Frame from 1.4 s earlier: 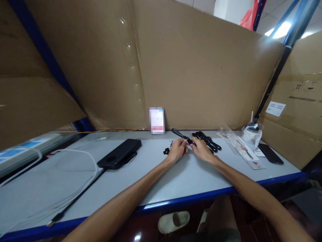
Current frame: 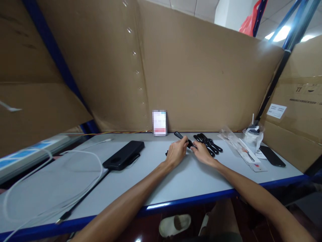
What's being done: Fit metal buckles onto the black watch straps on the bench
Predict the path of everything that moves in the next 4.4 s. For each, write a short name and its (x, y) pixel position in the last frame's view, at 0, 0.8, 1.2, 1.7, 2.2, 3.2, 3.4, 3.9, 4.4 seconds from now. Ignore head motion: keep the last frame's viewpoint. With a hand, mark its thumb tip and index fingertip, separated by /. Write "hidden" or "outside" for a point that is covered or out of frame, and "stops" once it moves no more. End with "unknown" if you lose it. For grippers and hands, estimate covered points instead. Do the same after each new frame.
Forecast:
left hand: (187, 143)/(188, 143) (187, 143)/(190, 143) (187, 143)/(191, 141) (189, 144)/(191, 144) (188, 144)/(191, 143) (184, 143)/(189, 142) (187, 139)/(185, 144) (182, 144)/(187, 142) (183, 138)/(183, 137)
right hand: (191, 147)/(190, 149) (190, 148)/(193, 150) (190, 148)/(193, 150) (190, 148)/(192, 150) (190, 148)/(192, 150) (190, 148)/(193, 150) (191, 148)/(193, 150) (191, 148)/(192, 150) (193, 141)/(197, 146)

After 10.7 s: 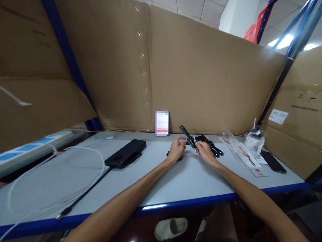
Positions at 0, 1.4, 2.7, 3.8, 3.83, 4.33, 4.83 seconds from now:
left hand: (187, 141)/(186, 140) (193, 143)/(189, 145) (193, 145)/(191, 144) (191, 146)/(189, 146) (191, 146)/(189, 146) (189, 147)/(191, 147) (187, 147)/(191, 144)

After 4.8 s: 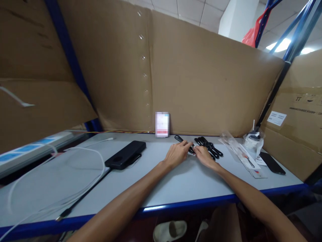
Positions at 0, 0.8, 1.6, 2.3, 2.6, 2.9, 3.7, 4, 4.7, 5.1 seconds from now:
black watch with strap: (191, 149) (192, 144) (191, 142) (191, 145) (190, 144) (190, 143) (193, 145) (205, 137) (223, 145) (218, 146)
left hand: (186, 148)/(191, 146) (190, 139)/(187, 150) (188, 138)/(191, 149) (191, 140)/(190, 149) (191, 140)/(190, 149) (185, 137)/(187, 148) (192, 146)/(187, 151) (191, 143)/(188, 149) (174, 136)/(173, 142) (172, 143)/(174, 142)
right hand: (193, 147)/(194, 155) (192, 146)/(193, 153) (193, 143)/(195, 151) (191, 145)/(194, 153) (191, 146)/(194, 153) (192, 144)/(194, 152) (192, 152)/(192, 150) (198, 146)/(198, 146) (221, 147)/(219, 147) (217, 149)/(216, 149)

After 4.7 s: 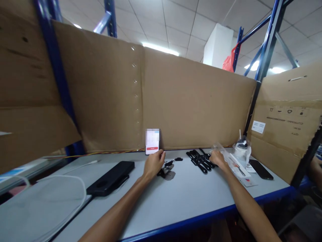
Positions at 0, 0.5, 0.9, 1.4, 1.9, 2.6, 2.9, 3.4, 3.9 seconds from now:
black watch with strap: (203, 160) (203, 160) (204, 156) (200, 145) (191, 151) (187, 154) stops
small black buckle piece: hidden hidden hidden hidden (171, 161) (173, 160) (184, 171) stops
left hand: (165, 152)/(164, 159) (163, 160)/(165, 158) (171, 162)/(169, 161) (170, 165)/(169, 163) (176, 153)/(174, 156) (177, 157)/(174, 158) (175, 158)/(175, 156) (173, 166)/(166, 166) (174, 166)/(174, 161)
right hand: (213, 158)/(212, 158) (209, 160)/(209, 160) (209, 160)/(208, 160) (205, 149)/(203, 151) (195, 155)/(196, 157) (190, 156)/(190, 161) (192, 154)/(193, 158) (191, 155)/(192, 159) (189, 156)/(191, 161)

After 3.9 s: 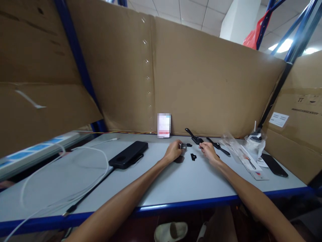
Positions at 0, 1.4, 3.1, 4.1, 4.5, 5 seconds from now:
small silver metal piece: (183, 146) (190, 143) (190, 143) hidden hidden hidden
left hand: (183, 150)/(183, 146) (194, 145)/(187, 149) (194, 144)/(189, 146) (193, 157)/(189, 155) (193, 160)/(190, 155) (193, 160)/(192, 155)

